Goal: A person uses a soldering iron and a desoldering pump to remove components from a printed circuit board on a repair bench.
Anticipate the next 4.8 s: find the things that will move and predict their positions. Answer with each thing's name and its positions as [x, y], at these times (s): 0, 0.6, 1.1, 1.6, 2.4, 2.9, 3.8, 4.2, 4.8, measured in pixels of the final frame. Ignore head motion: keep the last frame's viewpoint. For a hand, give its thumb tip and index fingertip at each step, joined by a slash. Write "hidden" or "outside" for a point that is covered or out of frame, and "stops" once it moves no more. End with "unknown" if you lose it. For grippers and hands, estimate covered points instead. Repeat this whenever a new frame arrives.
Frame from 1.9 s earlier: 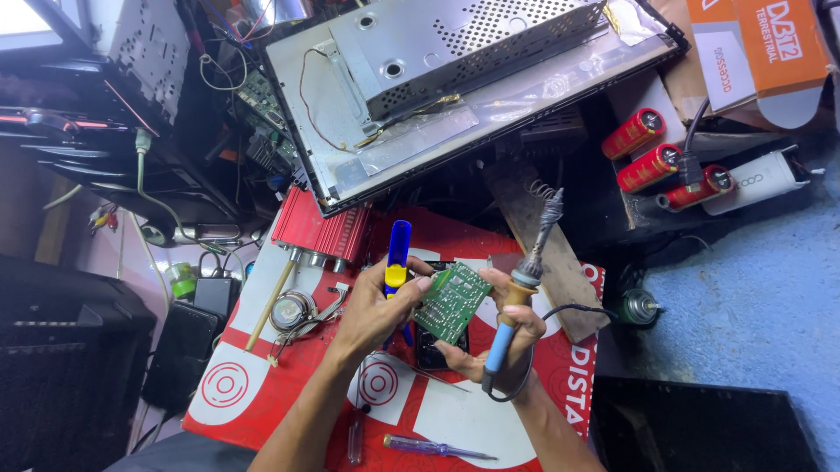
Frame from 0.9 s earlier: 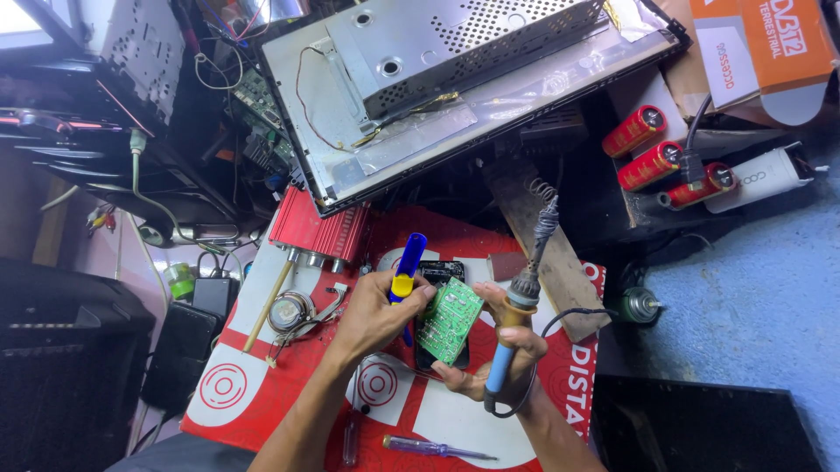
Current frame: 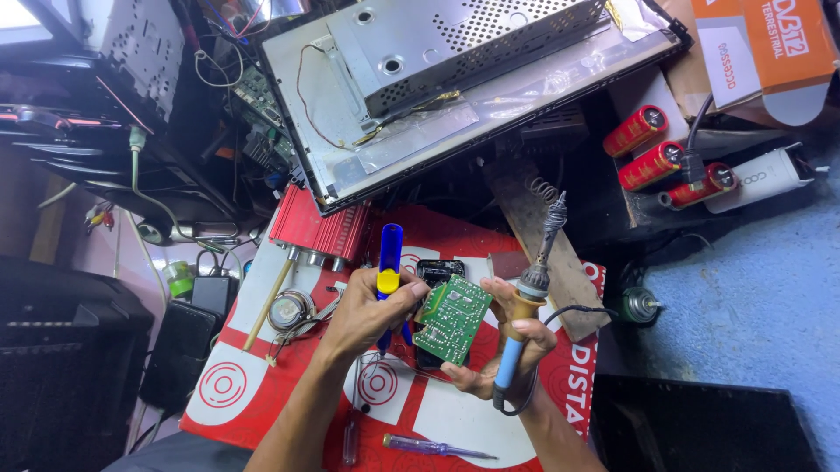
soldering iron with blue handle: [525, 309] [527, 300] [500, 282] [518, 290] [532, 291] [528, 296] [521, 288] [524, 302] [520, 306]
blue and yellow desoldering pump: [388, 288] [390, 290] [393, 284] [402, 292] [361, 267] [379, 285] [396, 299] stops
left hand: [425, 286]/[423, 301] [431, 293]/[427, 307] [427, 292]/[424, 286] [426, 303]/[416, 296] [394, 265]/[386, 255] [407, 284]/[397, 275] [429, 295]/[416, 292] [418, 298]/[409, 294] [423, 300]/[407, 294]
right hand: [447, 366]/[516, 329] [458, 367]/[522, 319] [435, 363]/[488, 305] [519, 300]/[524, 288] [560, 280]/[528, 283] [561, 283]/[526, 286] [518, 275]/[517, 283] [543, 294]/[522, 296] [540, 298]/[519, 300]

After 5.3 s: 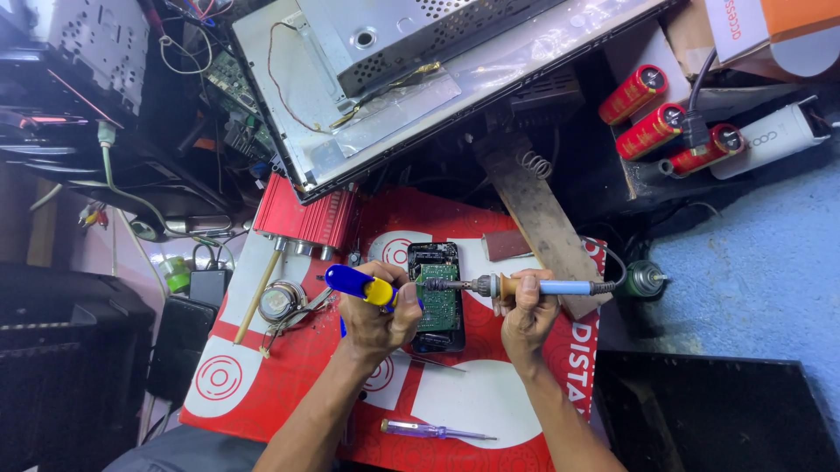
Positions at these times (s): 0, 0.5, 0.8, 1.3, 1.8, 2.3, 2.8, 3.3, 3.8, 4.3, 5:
blue and yellow desoldering pump: [377, 291] [329, 258] [327, 252] [325, 249] [330, 249] [329, 250] [329, 251] [330, 251] [330, 251] [306, 254] [333, 247]
left hand: [411, 286]/[392, 285] [346, 243]/[343, 249] [338, 230]/[333, 239] [341, 228]/[334, 239] [346, 228]/[339, 241] [344, 229]/[337, 240] [344, 230]/[337, 241] [342, 230]/[337, 242] [343, 230]/[336, 243] [311, 232]/[310, 234] [346, 228]/[341, 235]

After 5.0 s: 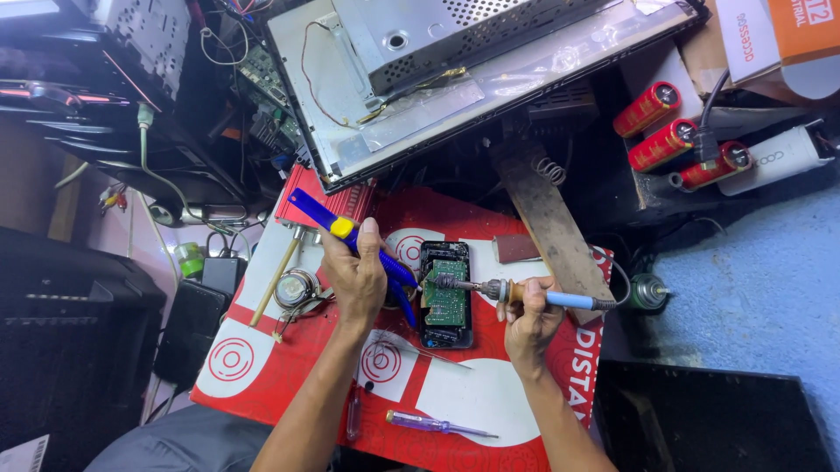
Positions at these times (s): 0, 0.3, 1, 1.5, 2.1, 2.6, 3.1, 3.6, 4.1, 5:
left hand: [370, 221]/[364, 228] [371, 222]/[365, 231] [372, 222]/[362, 232] [370, 224]/[364, 233] [387, 235]/[380, 240] [382, 231]/[376, 238] [367, 227]/[368, 233] [374, 226]/[370, 233] [379, 230]/[376, 235] [380, 229]/[376, 234]

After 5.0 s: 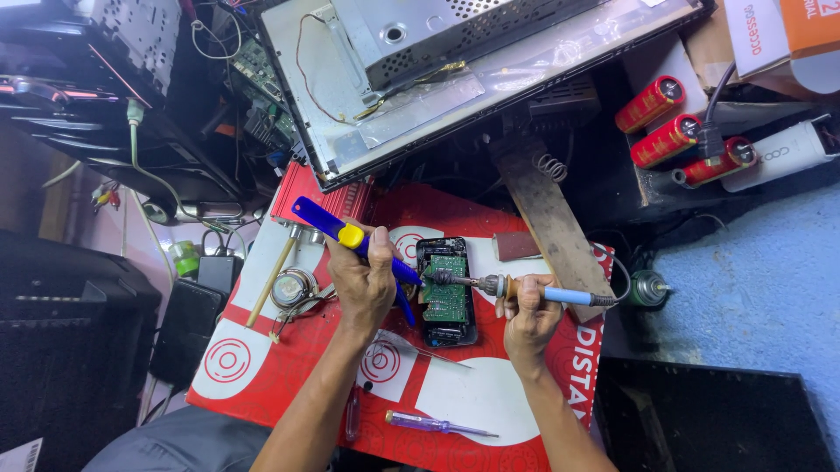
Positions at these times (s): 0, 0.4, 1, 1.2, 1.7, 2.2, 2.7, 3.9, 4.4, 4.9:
blue and yellow desoldering pump: [360, 241] [360, 242] [361, 243] [349, 245] [350, 241] [352, 241] [352, 242] [354, 244] [324, 237] [337, 252]
left hand: [379, 228]/[375, 232] [379, 228]/[375, 233] [380, 230]/[374, 233] [369, 227]/[367, 230] [370, 223]/[364, 227] [370, 224]/[366, 229] [371, 224]/[367, 230] [373, 231]/[370, 232] [334, 224]/[330, 215] [266, 232]/[352, 268]

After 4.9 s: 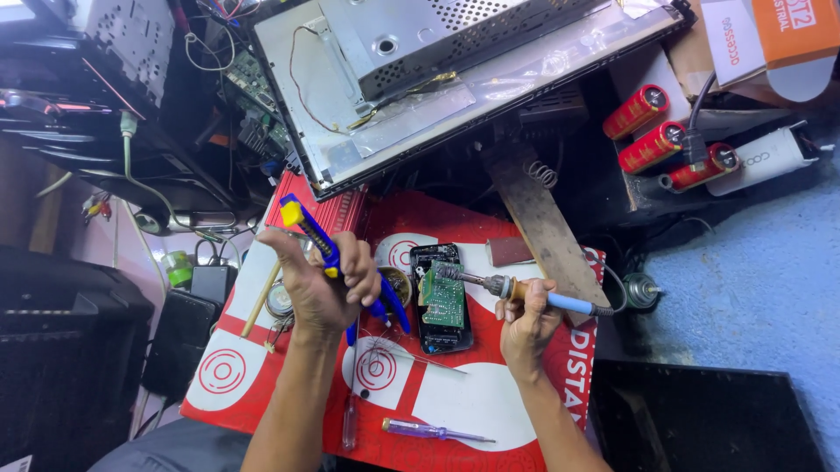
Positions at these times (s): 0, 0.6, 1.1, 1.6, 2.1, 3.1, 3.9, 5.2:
blue and yellow desoldering pump: [331, 258] [340, 254] [343, 246] [403, 316] [369, 273] [423, 255] [419, 247] [401, 230]
left hand: [260, 240]/[346, 274] [338, 231]/[357, 235] [374, 235]/[371, 243] [415, 339]/[404, 336] [408, 285]/[404, 282] [431, 271]/[429, 257] [432, 262]/[422, 255] [420, 244]/[406, 241]
right hand: [539, 280]/[518, 286] [542, 284]/[522, 291] [534, 284]/[516, 295] [530, 284]/[513, 292] [532, 284]/[515, 295] [534, 288]/[517, 296] [532, 288]/[517, 295] [518, 283]/[517, 294]

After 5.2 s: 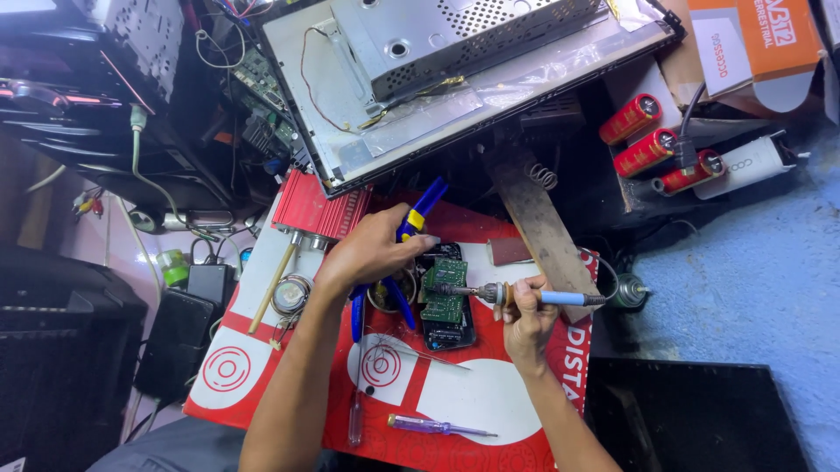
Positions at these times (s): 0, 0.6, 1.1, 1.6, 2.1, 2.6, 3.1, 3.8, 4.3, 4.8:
blue and yellow desoldering pump: [408, 228] [394, 219] [387, 232] [407, 368] [407, 361] [407, 362] [404, 362] [407, 353] [404, 353] [399, 352]
left hand: [428, 241]/[412, 239] [416, 241]/[399, 225] [408, 245]/[398, 234] [433, 352]/[431, 334] [426, 350]/[430, 317] [422, 343]/[429, 335] [426, 353]/[430, 343] [468, 360]/[442, 306] [454, 353]/[429, 316] [421, 349]/[426, 319]
right hand: [519, 281]/[517, 291] [522, 281]/[518, 293] [519, 281]/[513, 294] [519, 287]/[518, 301] [520, 287]/[517, 300] [522, 284]/[518, 295] [525, 281]/[519, 295] [538, 286]/[529, 300] stops

